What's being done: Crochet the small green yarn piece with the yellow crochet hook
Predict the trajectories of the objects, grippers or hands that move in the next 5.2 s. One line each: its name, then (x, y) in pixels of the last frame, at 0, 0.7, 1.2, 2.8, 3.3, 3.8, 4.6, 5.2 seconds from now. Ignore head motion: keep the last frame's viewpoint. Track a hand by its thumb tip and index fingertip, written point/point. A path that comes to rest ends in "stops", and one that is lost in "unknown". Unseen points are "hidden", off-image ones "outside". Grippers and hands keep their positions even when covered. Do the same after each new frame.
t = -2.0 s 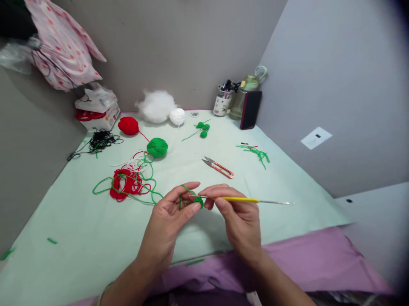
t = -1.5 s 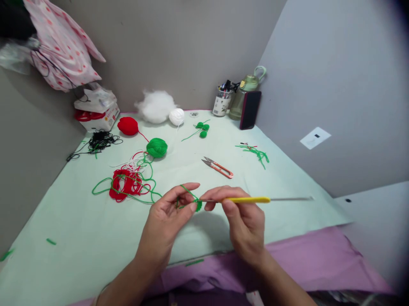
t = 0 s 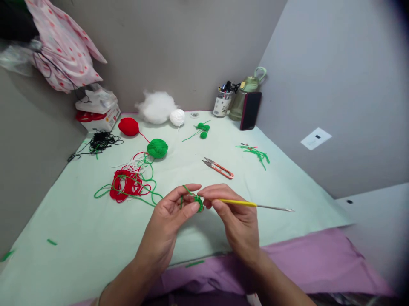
yellow crochet hook: (239, 202) (237, 196) (240, 192) hidden hidden (238, 201) (232, 197) (233, 198)
small green crochet piece: (199, 204) (201, 208) (198, 204) hidden hidden hidden (192, 204) (190, 201)
left hand: (202, 200)/(200, 188) (204, 203)/(202, 188) (204, 202)/(196, 181) unknown
right hand: (211, 199)/(201, 197) (217, 197)/(205, 198) (219, 191)/(208, 195) unknown

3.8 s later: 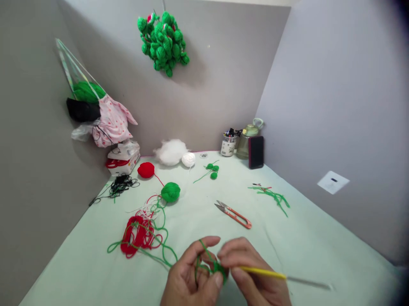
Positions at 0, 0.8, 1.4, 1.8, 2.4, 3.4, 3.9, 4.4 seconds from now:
yellow crochet hook: (262, 272) (254, 266) (256, 269) (253, 253) outside outside (257, 263) (255, 254)
small green crochet piece: hidden (210, 269) (207, 265) (211, 272) (209, 270) (208, 268) (217, 270) (216, 278)
right hand: (235, 265)/(221, 267) (229, 261)/(217, 263) (231, 264)/(220, 267) (238, 254)/(228, 261) (237, 286)/(222, 287) (223, 285)/(214, 272) (233, 261)/(221, 262) (243, 256)/(231, 265)

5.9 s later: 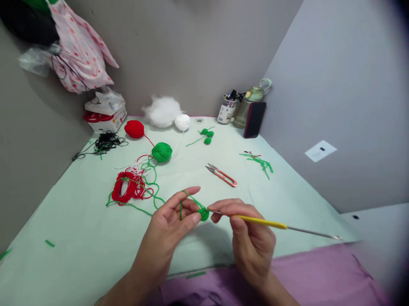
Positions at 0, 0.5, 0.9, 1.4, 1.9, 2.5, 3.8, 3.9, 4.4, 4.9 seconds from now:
yellow crochet hook: (263, 222) (261, 258) (239, 279) (254, 274) (244, 273) (233, 271) (253, 224) (254, 206) (242, 201) (259, 214)
left hand: (203, 210)/(197, 189) (205, 210)/(196, 187) (206, 209)/(202, 188) (204, 204)/(202, 189) (200, 205)/(197, 187) (214, 213)/(207, 190) (205, 205)/(205, 190) (203, 205)/(203, 191) (207, 211)/(204, 194) (204, 211)/(203, 195)
right hand: (233, 215)/(220, 215) (223, 232)/(208, 225) (212, 235)/(197, 226) (217, 237)/(211, 227) unknown

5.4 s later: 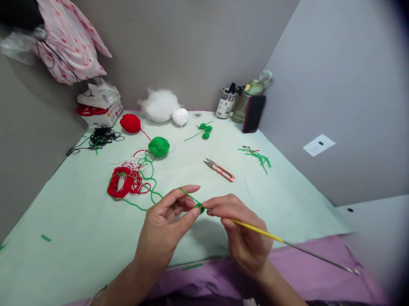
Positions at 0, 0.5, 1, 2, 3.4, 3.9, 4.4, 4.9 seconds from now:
yellow crochet hook: (260, 231) (221, 258) (247, 211) (243, 194) (218, 258) (250, 209) (248, 200) (241, 193)
left hand: (201, 208)/(197, 190) (201, 203)/(197, 180) (203, 204)/(199, 184) (201, 205)/(199, 189) (204, 203)/(199, 182) (204, 207)/(202, 186) (207, 211)/(203, 182) (206, 212)/(208, 188)
right hand: (219, 219)/(209, 216) (203, 221)/(194, 213) (215, 209)/(206, 203) (229, 195)/(217, 199) (206, 221)/(190, 213) (224, 205)/(215, 206) (228, 202)/(218, 202) (230, 194)/(222, 201)

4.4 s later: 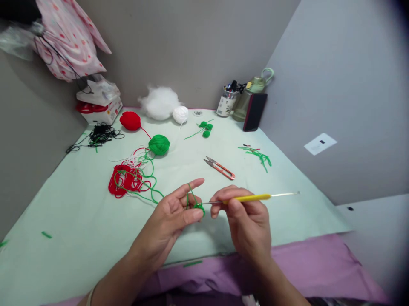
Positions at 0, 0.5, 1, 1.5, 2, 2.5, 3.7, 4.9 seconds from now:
yellow crochet hook: (249, 198) (241, 190) (241, 240) (233, 247) (243, 195) (259, 206) (246, 213) (244, 198)
right hand: (229, 199)/(218, 200) (230, 192)/(223, 199) (212, 212)/(201, 210) (215, 210)/(204, 204) (223, 195)/(214, 196) (231, 204)/(219, 204) (217, 208)/(207, 206) (223, 198)/(212, 199)

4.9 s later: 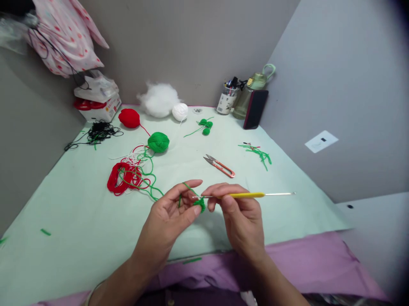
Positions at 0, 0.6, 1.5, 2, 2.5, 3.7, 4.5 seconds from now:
yellow crochet hook: (244, 196) (262, 226) (253, 228) (253, 199) (239, 234) (215, 159) (209, 162)
small green crochet piece: (200, 205) (199, 206) (199, 206) (197, 209) (198, 211) (194, 166) (186, 171)
left hand: (203, 204)/(200, 183) (200, 200)/(200, 185) (202, 200)/(202, 181) (201, 203)/(202, 185) (202, 196)/(203, 179) (206, 174)/(199, 153) (190, 163)/(189, 162)
right hand: (222, 195)/(211, 196) (226, 216)/(209, 213) (218, 213)/(205, 208) (233, 200)/(222, 202) (212, 211)/(202, 203) (196, 170)/(195, 165) (191, 176)/(191, 172)

